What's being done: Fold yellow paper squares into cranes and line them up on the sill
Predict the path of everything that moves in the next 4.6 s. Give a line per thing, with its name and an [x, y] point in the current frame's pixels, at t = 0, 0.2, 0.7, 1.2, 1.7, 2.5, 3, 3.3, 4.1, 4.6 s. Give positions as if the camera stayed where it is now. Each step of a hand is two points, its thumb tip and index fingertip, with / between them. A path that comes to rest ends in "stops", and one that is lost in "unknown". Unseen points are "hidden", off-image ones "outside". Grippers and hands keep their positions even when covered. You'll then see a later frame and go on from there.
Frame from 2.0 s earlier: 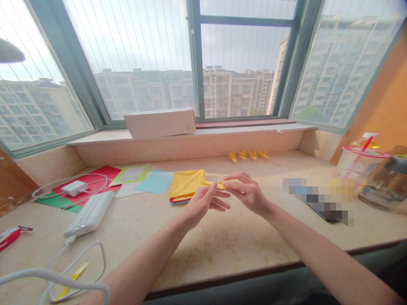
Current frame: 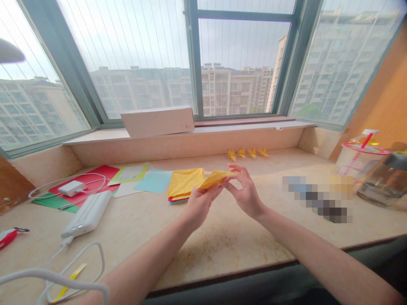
partly folded yellow paper crane: [215, 179] [215, 178] [215, 179] [217, 177] [217, 178] [217, 185] [221, 192] [222, 193] [220, 199] [222, 194]
left hand: [219, 185]/[222, 178] [217, 184]/[220, 176] [219, 186]/[220, 178] [219, 185]/[222, 183] [219, 184]/[223, 185] [222, 192]/[220, 186] [225, 199]/[223, 206] [228, 201]/[225, 208] [223, 189]/[227, 205] [223, 191]/[226, 203]
right hand: [224, 183]/[227, 181] [224, 180]/[231, 174] [222, 183]/[217, 177] [224, 180]/[218, 177] [226, 178]/[221, 179] [226, 186]/[220, 185] [221, 194]/[217, 188] [223, 194]/[217, 192] [228, 193]/[220, 193] [228, 185]/[225, 186]

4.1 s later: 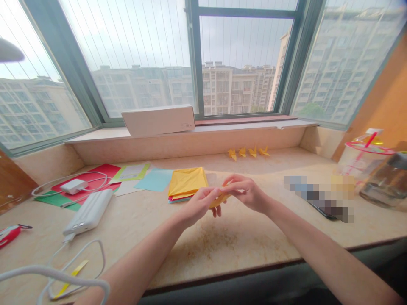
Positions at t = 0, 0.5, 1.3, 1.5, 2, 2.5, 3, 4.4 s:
partly folded yellow paper crane: [220, 198] [222, 194] [223, 197] [224, 196] [225, 191] [221, 176] [211, 177] [213, 180]
left hand: [223, 188]/[227, 204] [223, 190]/[226, 203] [224, 193]/[227, 203] [224, 192]/[228, 201] [221, 187]/[222, 196] [207, 174]/[212, 185] [219, 183]/[223, 185] [220, 185]/[223, 188]
right hand: [228, 192]/[220, 192] [228, 184]/[225, 185] [226, 188]/[225, 190] [227, 186]/[226, 189] [229, 181]/[225, 178] [233, 176]/[231, 176] [224, 193]/[218, 187] [225, 189]/[218, 178]

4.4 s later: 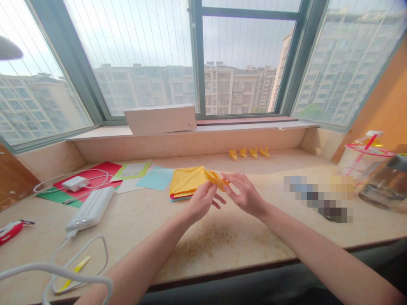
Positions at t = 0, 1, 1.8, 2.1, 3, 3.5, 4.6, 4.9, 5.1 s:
partly folded yellow paper crane: [215, 179] [216, 178] [222, 181] [224, 182] [221, 184] [222, 184] [216, 180] stops
left hand: [221, 183]/[224, 188] [218, 183]/[222, 185] [223, 185]/[221, 189] [223, 187]/[220, 192] [222, 185]/[213, 185] [222, 187]/[217, 188] [219, 187]/[216, 185] [218, 183]/[214, 179] [220, 183]/[218, 185]
right hand: [226, 188]/[219, 177] [225, 187]/[220, 181] [226, 187]/[224, 177] [225, 188]/[224, 180] [225, 186]/[226, 185] [224, 185]/[226, 184] [219, 184]/[221, 183] [220, 182]/[223, 178] [220, 181]/[222, 173]

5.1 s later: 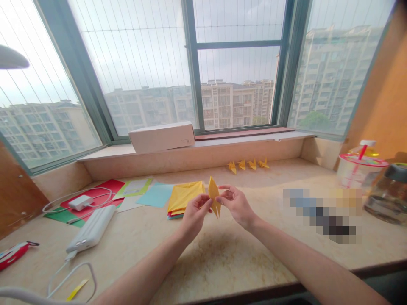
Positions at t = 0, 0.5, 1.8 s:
left hand: [215, 200]/[215, 201] [215, 200]/[211, 194] [215, 201]/[215, 200]
right hand: [215, 197]/[219, 189] [217, 198]/[220, 191] [220, 200]/[219, 200]

